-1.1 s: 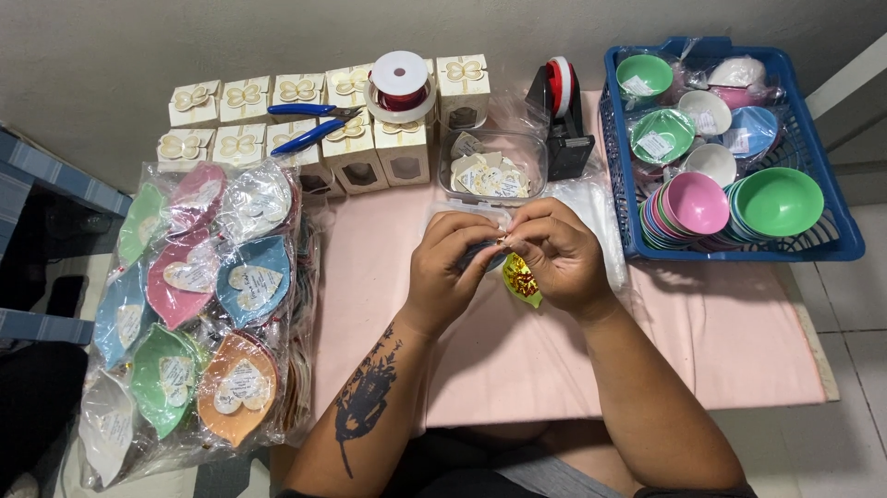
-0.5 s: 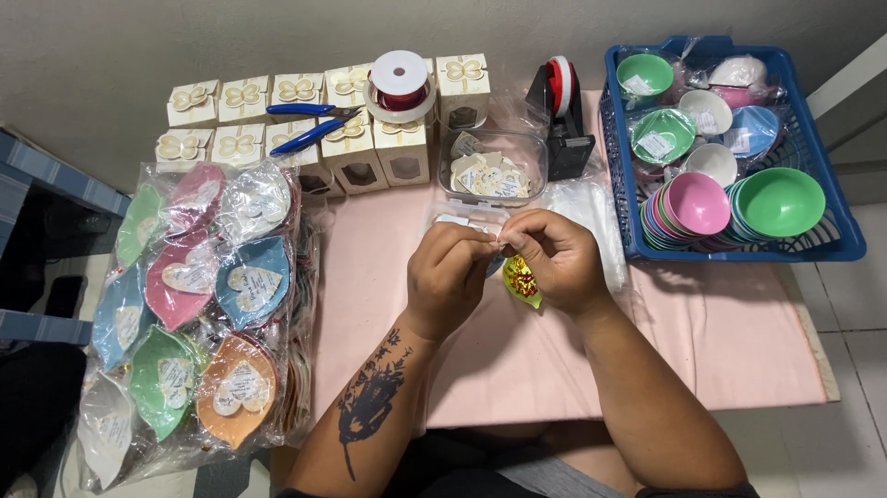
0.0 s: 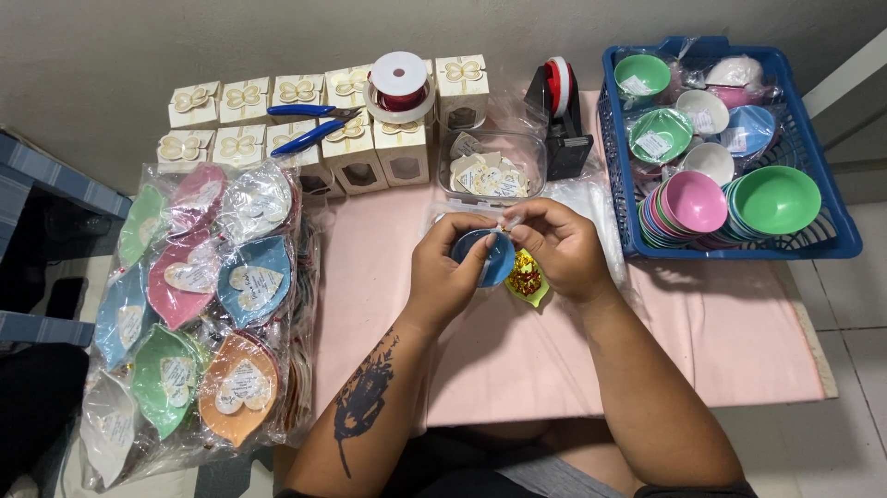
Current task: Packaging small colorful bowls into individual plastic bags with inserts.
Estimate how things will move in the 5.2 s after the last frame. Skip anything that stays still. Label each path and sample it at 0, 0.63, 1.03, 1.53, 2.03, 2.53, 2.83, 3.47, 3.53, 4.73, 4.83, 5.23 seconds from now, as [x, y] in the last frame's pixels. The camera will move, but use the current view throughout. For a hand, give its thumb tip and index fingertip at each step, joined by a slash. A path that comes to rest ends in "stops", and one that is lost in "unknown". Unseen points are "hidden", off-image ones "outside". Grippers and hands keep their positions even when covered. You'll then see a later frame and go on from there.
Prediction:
small blue bowl in clear plastic bag with paper insert: [484, 257] [488, 262] [473, 263] [480, 265] [484, 258] [487, 253] [486, 250] [485, 252] [481, 253] [483, 230] stops
left hand: [488, 238]/[486, 228] [468, 229]/[494, 226] [445, 220]/[479, 228] [450, 233]/[485, 231] [445, 228]/[480, 220] [454, 222]/[482, 218] [452, 224]/[477, 219] [454, 227]/[476, 220] [448, 226]/[472, 219] [472, 227]/[476, 232] [454, 213]/[469, 235] [436, 206]/[470, 235]
right hand: [513, 223]/[511, 216] [510, 225]/[510, 232] [503, 246]/[507, 253] [512, 241]/[520, 266] [517, 232]/[522, 261] [527, 229]/[524, 259] [530, 219]/[521, 253] [521, 227]/[520, 254] [518, 228]/[518, 254] [539, 205]/[527, 232] [533, 211]/[521, 209] [522, 214]/[514, 226]

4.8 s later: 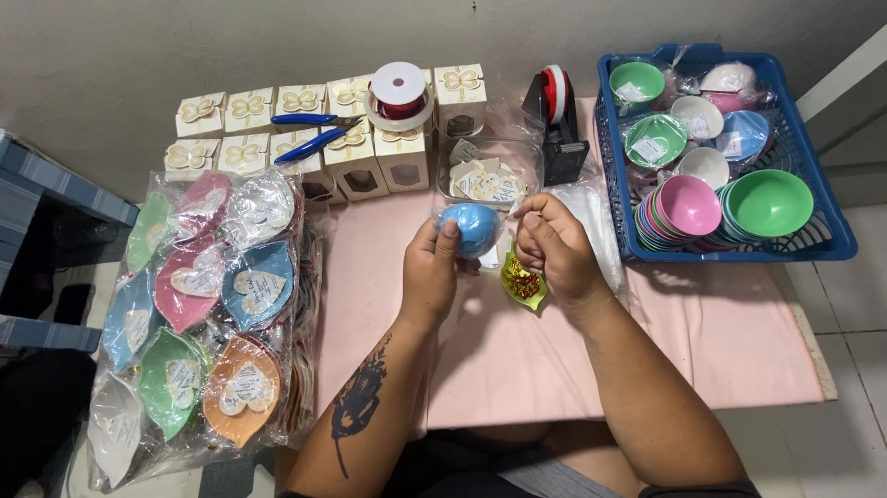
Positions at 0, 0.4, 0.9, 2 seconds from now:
small blue bowl in clear plastic bag with paper insert: [470, 230] [474, 233] [498, 224] [519, 251]
left hand: [451, 217]/[467, 238] [433, 210]/[467, 238] [491, 240]/[488, 219] [491, 248]/[491, 231]
right hand: [528, 214]/[517, 213] [517, 217]/[510, 230] [536, 207]/[523, 192] [532, 216]/[527, 212]

